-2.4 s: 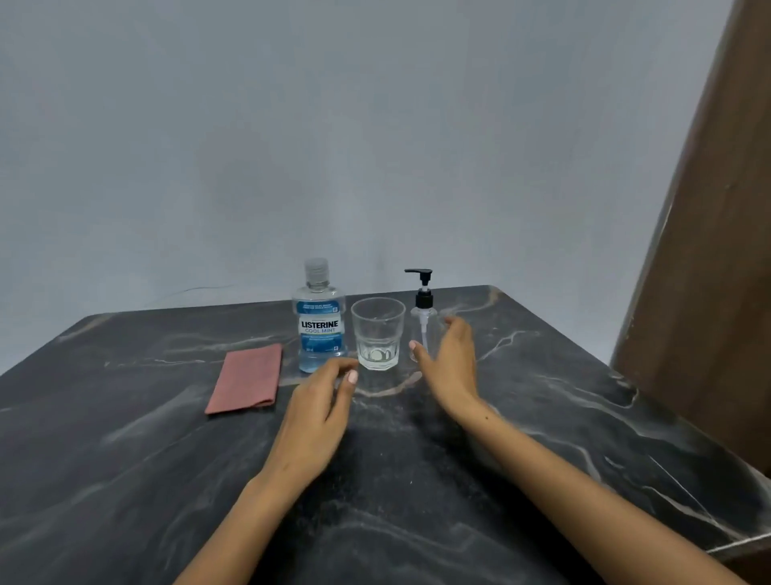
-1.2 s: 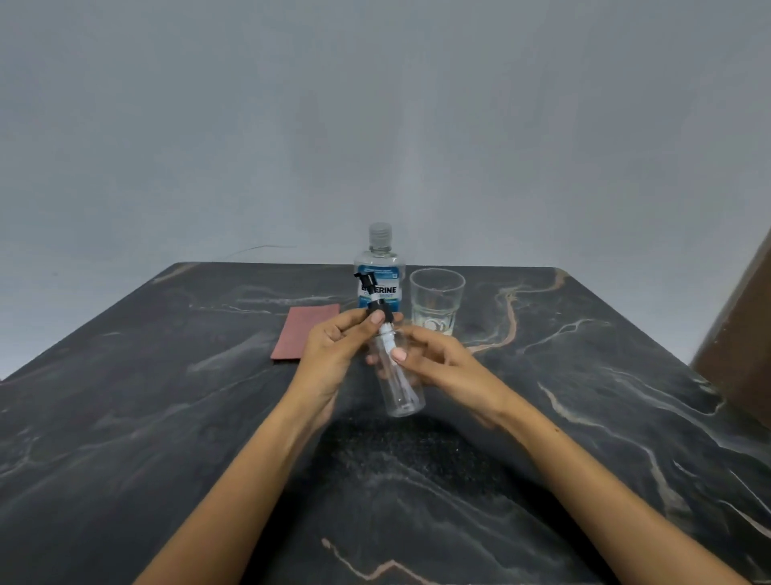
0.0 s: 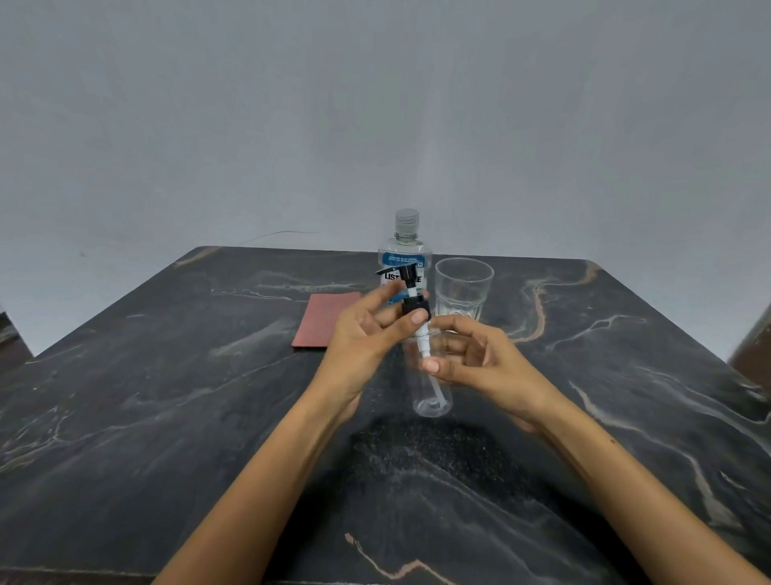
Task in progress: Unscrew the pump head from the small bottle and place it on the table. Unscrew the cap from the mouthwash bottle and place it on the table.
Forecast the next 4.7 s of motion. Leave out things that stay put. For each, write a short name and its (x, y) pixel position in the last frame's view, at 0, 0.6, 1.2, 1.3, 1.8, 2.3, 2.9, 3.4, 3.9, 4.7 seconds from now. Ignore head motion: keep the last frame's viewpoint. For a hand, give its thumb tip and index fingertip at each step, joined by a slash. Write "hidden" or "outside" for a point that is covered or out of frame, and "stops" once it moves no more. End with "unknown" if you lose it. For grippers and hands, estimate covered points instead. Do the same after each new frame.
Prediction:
small clear plastic bottle: (428, 367) (441, 362) (446, 368) (449, 366) (455, 362) (426, 362) (410, 361) (430, 368) stops
black pump head with white tube: (419, 317) (429, 318) (415, 303) (410, 295) (364, 241) (374, 369) (362, 385) stops
Listerine mouthwash bottle: (405, 270) (405, 270) (405, 270) (405, 270) (405, 270) (405, 270) (405, 270) (405, 270) (405, 270) (446, 306)
translucent mouthwash cap: (407, 221) (407, 221) (407, 221) (407, 221) (407, 221) (407, 221) (407, 221) (407, 221) (407, 221) (449, 241)
left hand: (424, 320)/(416, 283) (418, 312)/(418, 285) (410, 300)/(401, 278) (403, 288)/(394, 271) (357, 231)/(356, 223) (382, 351)/(377, 354) (382, 366)/(364, 361) (374, 338)/(355, 347) (405, 266)/(371, 232) (446, 282)/(431, 265)
right hand: (427, 367)/(418, 328) (435, 363)/(429, 322) (433, 373)/(428, 327) (438, 378)/(432, 330) (446, 374)/(444, 328) (418, 369)/(426, 326) (403, 377)/(408, 329) (446, 385)/(433, 331) (464, 338)/(463, 325) (473, 307)/(492, 281)

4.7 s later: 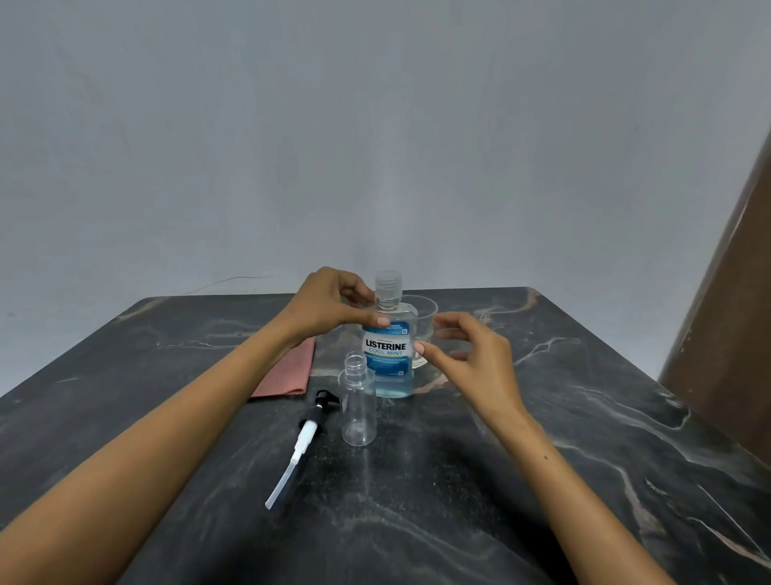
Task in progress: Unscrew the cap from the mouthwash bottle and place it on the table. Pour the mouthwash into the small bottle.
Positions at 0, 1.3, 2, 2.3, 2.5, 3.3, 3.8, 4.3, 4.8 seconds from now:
Listerine mouthwash bottle: (389, 346) (425, 381) (423, 383) (430, 388) (430, 388) (410, 383) (413, 374) (424, 383) (430, 378)
translucent mouthwash cap: (388, 285) (429, 308) (434, 298) (456, 348) (472, 426) (469, 466) stops
left hand: (389, 323)/(375, 307) (420, 312)/(412, 274) (445, 292)/(426, 276) (462, 341)/(447, 336) (413, 331)/(399, 325) (376, 404)/(349, 363) (371, 408)/(350, 381) (367, 407)/(356, 386) (364, 402)/(361, 381)
right hand: (415, 345)/(432, 318) (429, 367)/(433, 326) (431, 362)/(451, 295) (440, 367)/(454, 328) (468, 436)/(453, 405) (425, 391)/(443, 339) (422, 367)/(437, 323) (421, 375)/(408, 331) (428, 371)/(399, 329)

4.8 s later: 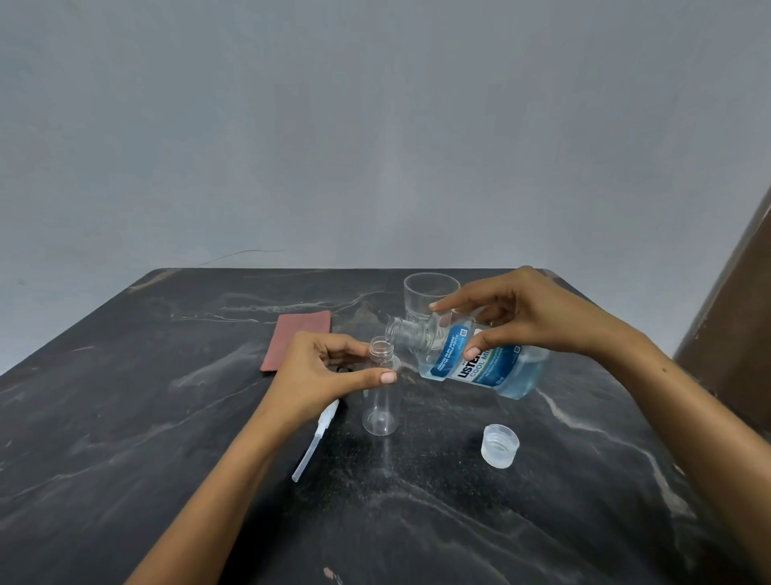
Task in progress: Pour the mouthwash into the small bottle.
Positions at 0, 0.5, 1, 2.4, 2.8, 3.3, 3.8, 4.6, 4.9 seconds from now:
Listerine mouthwash bottle: (472, 355) (481, 344) (481, 338) (481, 332) (481, 331) (481, 328) stops
left hand: (394, 378)/(389, 357) (393, 375)/(390, 352) (393, 376)/(392, 350) (392, 377)/(391, 357) (392, 377)/(389, 355) (391, 378)/(391, 355) (390, 379)/(388, 355) (390, 382)/(387, 340) (391, 382)/(383, 344)
right hand: (460, 349)/(431, 305) (461, 338)/(427, 298) (463, 329)/(426, 293) (462, 324)/(422, 289) (461, 324)/(420, 291) (459, 324)/(415, 290) (458, 319)/(414, 287) stops

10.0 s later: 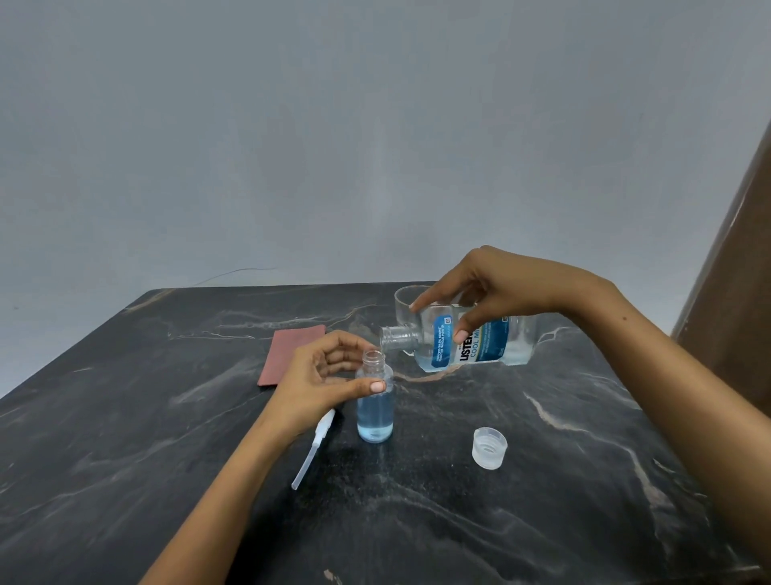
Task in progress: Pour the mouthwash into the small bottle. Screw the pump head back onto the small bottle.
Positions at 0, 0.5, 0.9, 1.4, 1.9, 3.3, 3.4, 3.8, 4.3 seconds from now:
black pump head with white tube: (326, 417) (326, 417) (326, 417) (326, 417) (326, 417) (341, 266) (348, 276) (374, 336) (374, 359)
Listerine mouthwash bottle: (466, 338) (463, 359) stops
left hand: (383, 391)/(375, 354) (383, 387)/(373, 353) (382, 389)/(375, 354) (382, 388)/(375, 353) (345, 333)/(355, 340) (341, 256)/(329, 245) (348, 266)/(335, 252) (378, 329)/(369, 308) (396, 365)/(373, 337)
right hand: (450, 334)/(410, 305) (474, 353)/(475, 310) (471, 367)/(483, 317) (489, 384)/(514, 329) (366, 410)/(401, 349) (353, 407)/(377, 362) stops

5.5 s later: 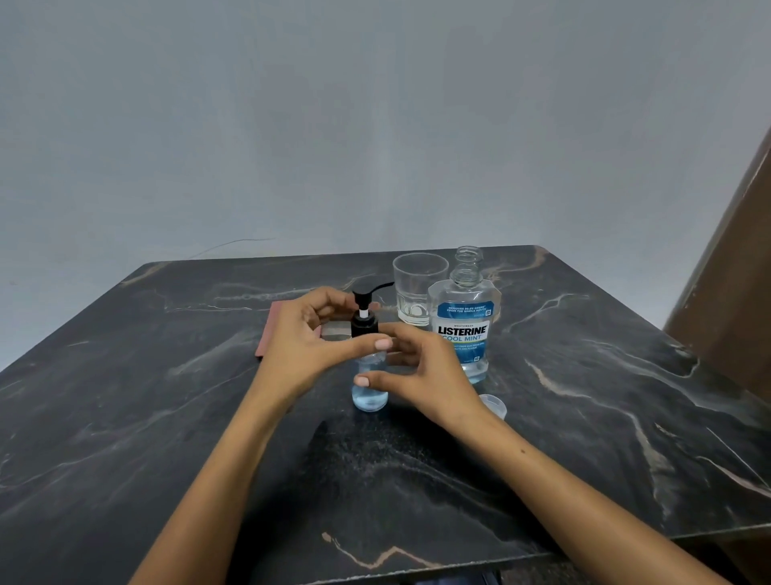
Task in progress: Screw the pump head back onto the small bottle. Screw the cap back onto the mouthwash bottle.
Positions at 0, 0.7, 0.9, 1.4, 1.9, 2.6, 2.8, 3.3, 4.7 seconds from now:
small clear plastic bottle: (369, 372) (368, 368) (367, 368) (361, 366) (347, 363) stops
black pump head with white tube: (365, 330) (366, 326) (364, 325) (358, 323) (343, 327) stops
translucent mouthwash cap: (493, 408) (493, 408) (493, 408) (493, 408) (493, 408) (493, 408) (494, 408) (513, 289) (466, 258)
left hand: (384, 339)/(365, 312) (386, 331)/(377, 310) (381, 330)/(371, 305) (373, 329)/(368, 306) (330, 344)/(322, 311) (468, 299)/(439, 258) (472, 307)/(441, 262) (466, 315)/(455, 274) (465, 313)/(452, 272)
right hand: (354, 378)/(365, 328) (356, 378)/(364, 331) (354, 376)/(365, 328) (343, 374)/(358, 322) (325, 379)/(363, 318) (482, 415)/(497, 382) (478, 422)/(492, 392) (497, 303)/(505, 264) (465, 258)/(450, 229)

